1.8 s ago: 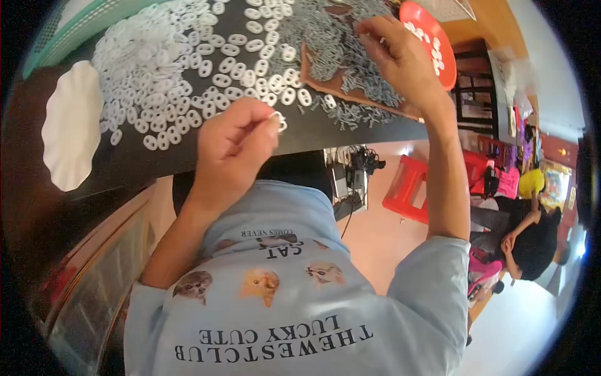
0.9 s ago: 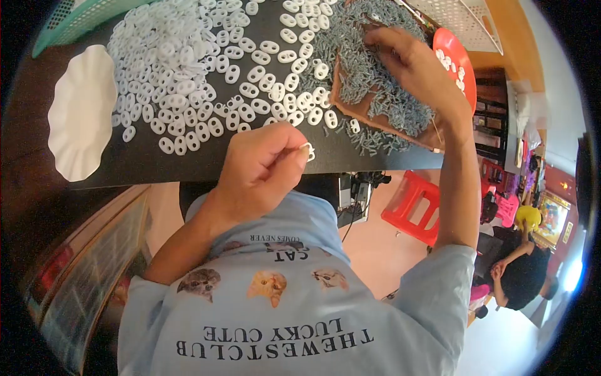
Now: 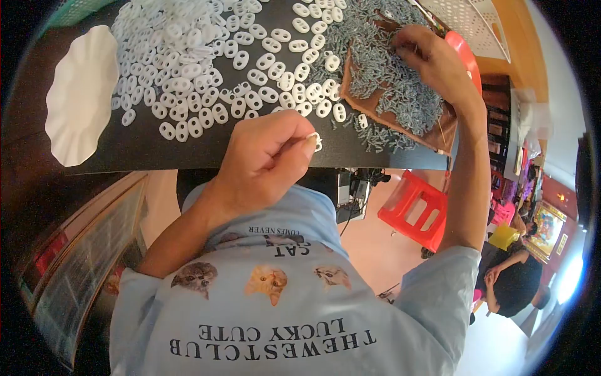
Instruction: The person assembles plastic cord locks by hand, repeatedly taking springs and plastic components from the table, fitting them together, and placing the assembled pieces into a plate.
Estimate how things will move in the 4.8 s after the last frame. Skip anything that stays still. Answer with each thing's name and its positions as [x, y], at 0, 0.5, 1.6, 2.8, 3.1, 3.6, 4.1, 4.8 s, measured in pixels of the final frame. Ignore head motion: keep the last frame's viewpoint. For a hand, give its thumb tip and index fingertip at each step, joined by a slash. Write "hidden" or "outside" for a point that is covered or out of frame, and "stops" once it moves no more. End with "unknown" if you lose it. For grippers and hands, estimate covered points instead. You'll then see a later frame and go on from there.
white plastic cord lock plunger: [316, 142] [315, 142] [314, 141] [286, 114] [271, 104] [275, 140] [289, 171] [294, 162]
left hand: [307, 142]/[303, 146] [304, 141]/[301, 149] [304, 141]/[304, 146] [272, 105]/[299, 100] [255, 96]/[285, 86] [260, 132]/[281, 138] [277, 168]/[280, 169] [283, 163]/[283, 163]
right hand: [404, 48]/[399, 39] [406, 43]/[405, 34] [408, 46]/[406, 40] [315, 112]/[305, 86] [300, 112]/[298, 107] [327, 89]/[322, 74] [279, 78]/[274, 59] [299, 62]/[302, 46]

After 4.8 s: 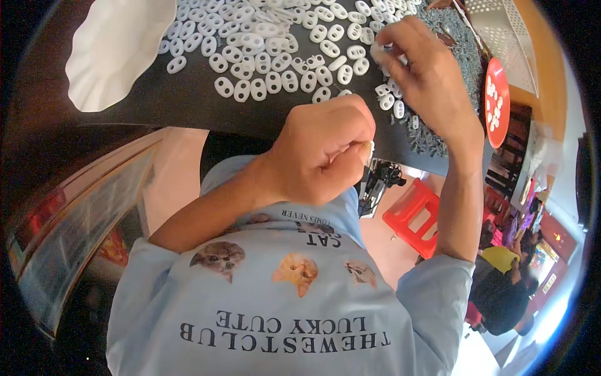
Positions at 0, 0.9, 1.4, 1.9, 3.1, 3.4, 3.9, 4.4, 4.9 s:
white plastic cord lock plunger: [371, 149] [370, 142] [371, 140] [373, 127] [375, 105] [373, 104] stops
small gray metal spring: hidden hidden [376, 46] hidden [381, 90] [378, 91] [366, 92] [375, 93] hidden
left hand: [360, 147]/[358, 147] [355, 139]/[351, 141] [355, 140]/[352, 142] [359, 124]/[365, 126] [366, 107]/[370, 111] [366, 106]/[370, 113] [360, 103]/[361, 112] [364, 109]/[368, 118] [362, 102]/[364, 115]
right hand: [382, 54]/[387, 40] [397, 52]/[388, 38] [389, 43]/[389, 37] [399, 36]/[399, 33] [389, 91]/[384, 96] [384, 93]/[384, 101] [372, 90]/[375, 105] [381, 98]/[382, 106] [379, 29]/[376, 21]

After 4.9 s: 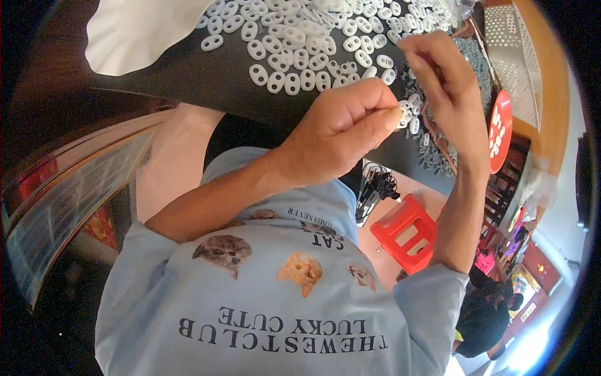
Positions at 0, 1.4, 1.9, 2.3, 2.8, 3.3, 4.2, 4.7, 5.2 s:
white plastic cord lock plunger: [403, 116] [405, 117] [403, 122] [401, 119] [403, 122] [406, 138] [404, 144] stops
white oval cord lock housing: hidden [416, 109] [416, 117] [406, 118] [411, 117] [411, 137] [408, 144] [404, 150] [403, 148]
left hand: [397, 115]/[395, 126] [396, 116]/[396, 125] [397, 121]/[396, 129] [397, 119]/[397, 130] [396, 112]/[400, 127] [407, 128]/[403, 135] [406, 135]/[399, 145] [400, 138]/[386, 155] [397, 137]/[381, 155]
right hand: [417, 52]/[415, 45] [424, 102]/[420, 113] [423, 109]/[420, 121] [412, 110]/[405, 121] [379, 133]/[406, 109] [388, 149]/[410, 121] [385, 161]/[409, 129] [372, 152]/[400, 138] [382, 151]/[401, 140]

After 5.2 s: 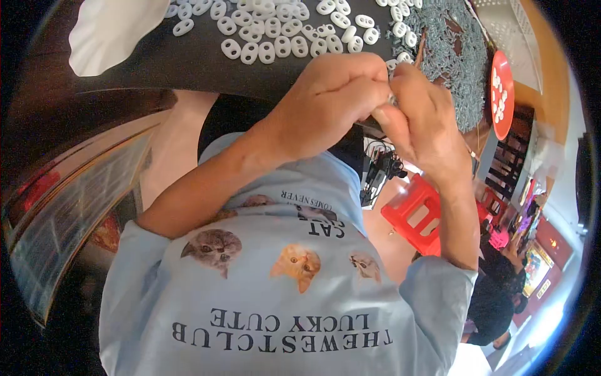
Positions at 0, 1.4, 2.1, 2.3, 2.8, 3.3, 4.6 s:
left hand: [383, 86]/[369, 109] [391, 106]/[378, 115] [388, 104]/[370, 108] [385, 114]/[368, 114] [386, 116]/[366, 114] [388, 115]/[371, 115] [389, 111]/[371, 107]
right hand: [369, 106]/[391, 93] [511, 87]/[504, 95] outside [411, 13]/outside outside outside unknown

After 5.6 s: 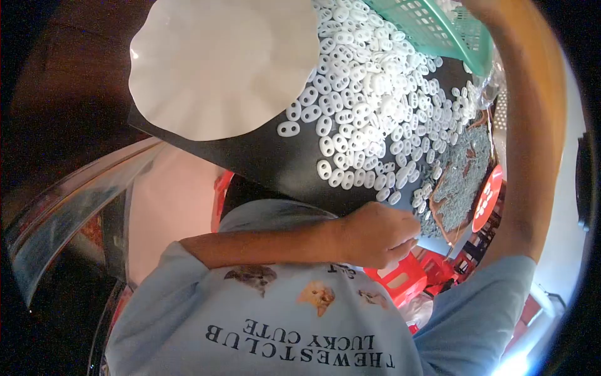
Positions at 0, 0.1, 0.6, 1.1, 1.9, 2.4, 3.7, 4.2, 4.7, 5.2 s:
handful of white plastic parts: hidden hidden [462, 120] [445, 120] hidden hidden hidden hidden hidden hidden
handful of white plastic parts: hidden hidden hidden hidden outside outside [519, 112] [455, 121] hidden hidden
right hand: outside outside [450, 118]/[450, 103] [455, 115]/[441, 91] outside outside [510, 101]/[508, 83] [481, 110]/[460, 87] [488, 124]/[473, 105] outside

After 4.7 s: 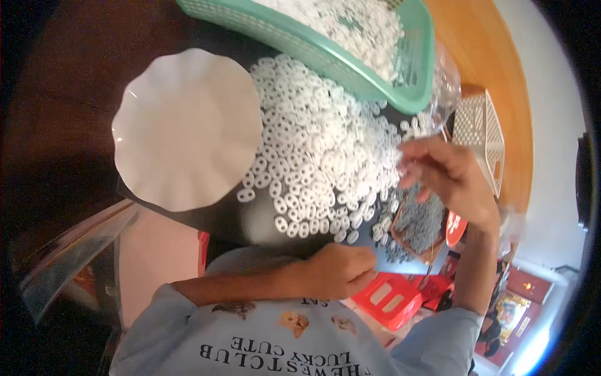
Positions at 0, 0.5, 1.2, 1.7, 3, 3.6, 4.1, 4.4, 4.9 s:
handful of white plastic parts: hidden hidden [336, 20] [359, 2] [395, 174] hidden hidden hidden hidden
left hand: [373, 272]/[362, 268] [371, 273]/[363, 267] [371, 275]/[364, 270] [371, 274]/[363, 269] [374, 269]/[366, 269] [374, 272]/[369, 272] outside [437, 366]/[457, 359] [417, 367]/[444, 361]
right hand: [422, 161]/[405, 147] [360, 15]/[350, 11] [326, 24]/[328, 2] [350, 7]/[346, 1] [423, 167]/[413, 151] [482, 243]/[486, 225] [470, 352]/[472, 352] [472, 339]/[474, 340] [469, 340]/[472, 339]

